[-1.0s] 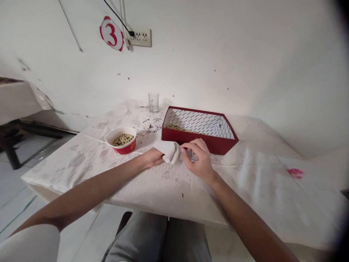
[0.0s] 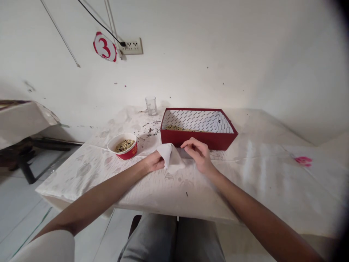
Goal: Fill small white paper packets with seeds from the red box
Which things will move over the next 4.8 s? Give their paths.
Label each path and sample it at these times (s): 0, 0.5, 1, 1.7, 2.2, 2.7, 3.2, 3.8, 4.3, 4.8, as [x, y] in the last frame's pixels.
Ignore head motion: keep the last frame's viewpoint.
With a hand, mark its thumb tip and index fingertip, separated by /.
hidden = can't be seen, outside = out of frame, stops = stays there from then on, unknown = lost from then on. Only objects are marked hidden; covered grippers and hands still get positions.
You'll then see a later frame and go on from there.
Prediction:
white paper sheet: [171, 156] [171, 157] [174, 154] [173, 154] [173, 156] [178, 149] [173, 150] [163, 146] [173, 144] [172, 147]
left hand: [171, 150]/[172, 150] [174, 154]/[176, 150] [175, 153]/[177, 149] [175, 151]/[179, 148] [176, 151]/[177, 150] [168, 144]/[169, 147] [170, 145]/[172, 143] [167, 140]/[171, 138] [167, 141]/[171, 137] [175, 147]/[176, 146]
right hand: [185, 147]/[182, 148] [183, 151]/[180, 149] [185, 149]/[181, 148] [178, 151]/[176, 149] [177, 147]/[175, 145] [128, 135]/[127, 137] [186, 134]/[183, 132] [184, 137]/[184, 139] [170, 113]/[174, 121] [177, 146]/[174, 145]

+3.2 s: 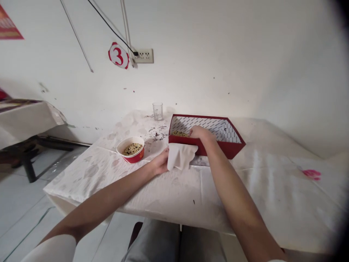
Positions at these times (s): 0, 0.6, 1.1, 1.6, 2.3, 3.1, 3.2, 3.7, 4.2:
white paper sheet: [181, 155] [171, 150] [180, 149] [180, 152] [181, 156] [177, 149] [173, 150] [178, 150] [179, 154]
left hand: [179, 149]/[180, 148] [175, 144]/[179, 143] [175, 146]/[178, 142] [183, 152]/[184, 151] [182, 155]/[185, 150] [178, 150]/[177, 146] [178, 149]/[176, 147] [181, 150]/[181, 147] [185, 154]/[183, 151]
right hand: [193, 139]/[189, 137] [191, 143]/[190, 144] [180, 118]/[183, 127] [185, 151]/[183, 150] [187, 152]/[185, 144] [189, 150]/[186, 146] [186, 151]/[185, 143] [189, 150]/[186, 148] [188, 151]/[185, 150]

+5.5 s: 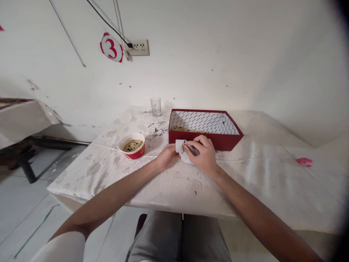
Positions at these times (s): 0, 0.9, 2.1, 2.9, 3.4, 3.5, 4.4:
left hand: [184, 147]/[186, 148] [184, 150]/[184, 153] [179, 145]/[183, 142] [183, 150]/[183, 145] [183, 148]/[183, 145] [183, 148]/[182, 145] [182, 147]/[184, 141]
right hand: [187, 146]/[186, 145] [187, 148]/[186, 147] [190, 145]/[188, 143] [188, 149]/[186, 148] [191, 145]/[191, 147] [195, 142]/[194, 143] [189, 145]/[186, 144]

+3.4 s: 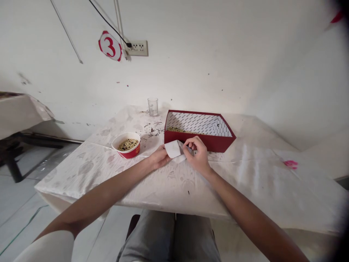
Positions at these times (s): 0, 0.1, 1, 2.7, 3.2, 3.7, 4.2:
right hand: [186, 146]/[185, 147] [190, 142]/[189, 143] [183, 145]/[181, 144] [143, 134]/[141, 137] [191, 137]/[187, 134] [192, 142]/[190, 141] [191, 138]/[190, 140]

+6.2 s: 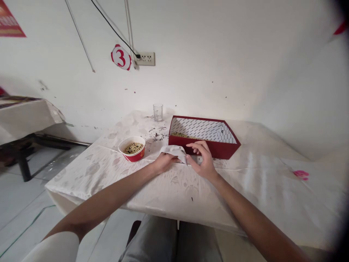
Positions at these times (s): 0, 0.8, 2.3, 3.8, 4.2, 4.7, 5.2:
white paper sheet: [175, 152] [177, 156] [177, 153] [172, 159] [186, 162] [175, 153] [182, 148]
left hand: [182, 153]/[182, 150] [183, 154]/[182, 152] [183, 154]/[184, 150] [183, 162]/[184, 157] [183, 156]/[185, 155] [176, 148]/[179, 150] [178, 147]/[180, 143]
right hand: [188, 156]/[187, 146] [193, 147]/[191, 147] [189, 150]/[186, 149] [144, 137]/[142, 136] [199, 142]/[199, 140] unknown

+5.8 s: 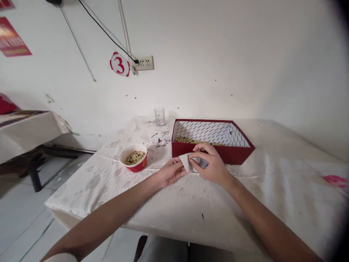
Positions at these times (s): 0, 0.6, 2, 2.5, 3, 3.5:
left hand: [190, 161]/[193, 160] [189, 165]/[188, 164] [188, 163]/[188, 161] [188, 159]/[188, 158] [187, 160]/[185, 161] [187, 162]/[182, 154]
right hand: [193, 160]/[190, 158] [197, 161]/[191, 152] [201, 156]/[195, 154] [192, 159]/[189, 158] stops

